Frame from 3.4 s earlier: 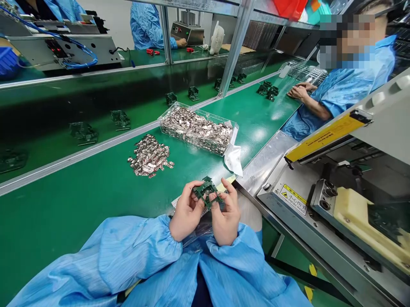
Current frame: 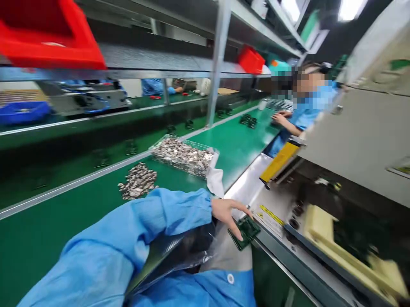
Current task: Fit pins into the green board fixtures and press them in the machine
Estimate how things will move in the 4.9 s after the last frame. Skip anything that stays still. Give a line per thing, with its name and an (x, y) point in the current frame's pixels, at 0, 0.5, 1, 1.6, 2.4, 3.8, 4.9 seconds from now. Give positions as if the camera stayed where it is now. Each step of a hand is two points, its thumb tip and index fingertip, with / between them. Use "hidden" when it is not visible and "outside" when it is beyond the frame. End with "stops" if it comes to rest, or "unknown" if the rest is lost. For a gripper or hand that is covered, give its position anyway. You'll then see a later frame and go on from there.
green board fixture: (244, 232) (173, 128) (153, 133) stops
green board fixture: hidden hidden hidden (78, 202) (133, 211) (160, 219) (134, 181)
small metal clip: hidden hidden hidden (154, 186) (174, 215) hidden hidden
left hand: (239, 240)/(251, 222) (178, 136)/(175, 123) (145, 142)/(135, 132) (101, 208)/(89, 195) (152, 219)/(144, 202) (166, 227)/(168, 213) (148, 191)/(142, 183)

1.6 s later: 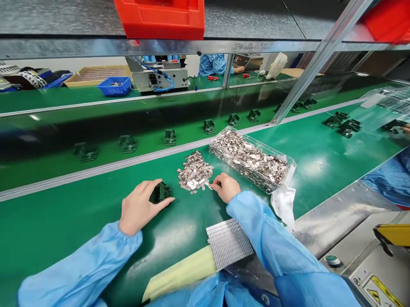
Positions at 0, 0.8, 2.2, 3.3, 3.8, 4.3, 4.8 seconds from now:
green board fixture: (160, 193) (215, 235) (240, 253) (221, 200) (250, 239) (253, 238) (252, 236)
silver sheet of pins: (229, 242) (229, 242) (229, 242) (234, 253) (232, 261) stops
small metal clip: (211, 185) (249, 248) hidden hidden hidden hidden hidden
left hand: (170, 197)/(161, 180) (225, 243)/(213, 212) (230, 249)/(235, 233) (225, 208)/(216, 192) (248, 236)/(242, 219) (250, 235)/(244, 219) (250, 236)/(245, 221)
right hand: (211, 185)/(212, 188) (250, 251)/(251, 250) (238, 253)/(250, 256) (248, 267)/(240, 263) (253, 273)/(240, 268) (253, 273)/(243, 289) (259, 276)/(248, 286)

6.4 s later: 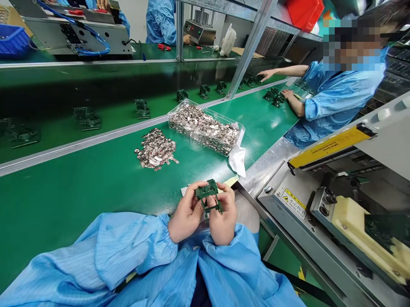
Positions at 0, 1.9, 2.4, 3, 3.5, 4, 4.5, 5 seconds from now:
green board fixture: (383, 230) (276, 213) (184, 79) (176, 97) stops
green board fixture: (208, 197) (409, 240) hidden hidden hidden hidden hidden hidden
green board fixture: (142, 107) hidden hidden hidden (112, 185) (110, 194) (165, 164) (186, 183)
small metal clip: hidden hidden hidden hidden (176, 160) (181, 167) (188, 174) (197, 185)
left hand: (205, 199)/(206, 185) (271, 221)/(281, 206) (194, 90)/(184, 77) (160, 107)/(153, 95) (127, 190)/(107, 168) (125, 199)/(107, 181) (179, 174)/(165, 158) (190, 194)/(185, 175)

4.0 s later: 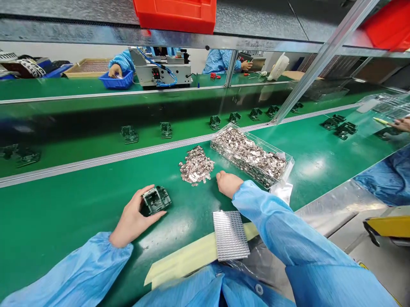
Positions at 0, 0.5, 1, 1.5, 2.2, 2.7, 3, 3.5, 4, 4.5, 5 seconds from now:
green board fixture: (156, 200) (208, 188) (223, 212) (227, 222) (229, 225) (226, 228) (225, 230) (245, 236) (264, 227) (261, 226) (258, 221)
silver sheet of pins: (231, 235) (231, 235) (231, 235) (231, 235) (231, 235) (231, 235) (231, 235) (246, 257) (237, 249) (236, 249) (240, 249)
small metal clip: (216, 190) (223, 202) (233, 219) hidden hidden hidden hidden hidden hidden hidden hidden
left hand: (165, 209)/(155, 187) (216, 201)/(204, 180) (223, 225)/(221, 202) (222, 226)/(225, 210) (220, 229)/(224, 214) (217, 228)/(222, 216) (217, 230)/(224, 218) (237, 234)/(235, 218) (248, 224)/(252, 211) (245, 226)/(254, 214) (252, 224)/(251, 208)
right hand: (221, 183)/(219, 182) (225, 184)/(223, 184) (239, 223)/(232, 222) (229, 222)/(235, 217) (231, 227)/(242, 226) (230, 228)/(235, 224) (227, 229)/(237, 231) (266, 250)/(258, 248) (241, 261)/(231, 265) (244, 261)/(235, 270) (248, 259)/(246, 263)

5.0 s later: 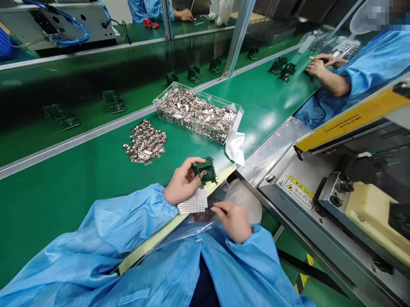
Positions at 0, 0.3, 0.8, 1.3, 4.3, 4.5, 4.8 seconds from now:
green board fixture: hidden outside outside outside (198, 87) (144, 66) (155, 84)
green board fixture: (205, 171) (208, 177) (213, 186) (275, 227) hidden hidden hidden
green board fixture: (113, 101) (113, 101) (113, 101) (113, 101) (113, 101) (111, 112) (108, 128)
silver sheet of pins: (193, 201) (192, 190) stops
left hand: (206, 177)/(205, 163) (207, 182)/(207, 168) (206, 190)/(209, 176) (261, 229)/(287, 210) (194, 102)/(191, 76) (154, 76)/(140, 61) (155, 90)/(142, 80)
right hand: (212, 206)/(212, 209) (221, 187)/(218, 184) (211, 184)/(214, 191) (279, 250)/(300, 215) unknown

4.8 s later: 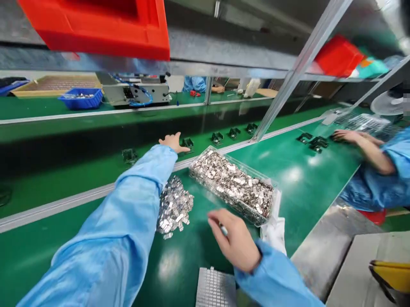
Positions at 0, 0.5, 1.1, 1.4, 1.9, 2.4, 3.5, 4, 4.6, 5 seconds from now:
green board fixture: (149, 202) (113, 250) outside outside outside outside outside outside outside outside
silver sheet of pins: (216, 289) (216, 289) (216, 289) (216, 289) (216, 289) (216, 289) (216, 289) outside outside outside
small metal clip: hidden hidden (193, 221) outside hidden hidden hidden hidden hidden hidden
left hand: (190, 152)/(181, 142) (141, 234)/(140, 209) outside/(111, 270) outside/(199, 277) outside/(215, 302) outside/(212, 302) outside outside/(231, 283) outside/(234, 283) outside/(231, 287)
right hand: (210, 221)/(203, 220) (185, 196)/(187, 196) (197, 223)/(200, 219) outside outside outside outside outside outside outside

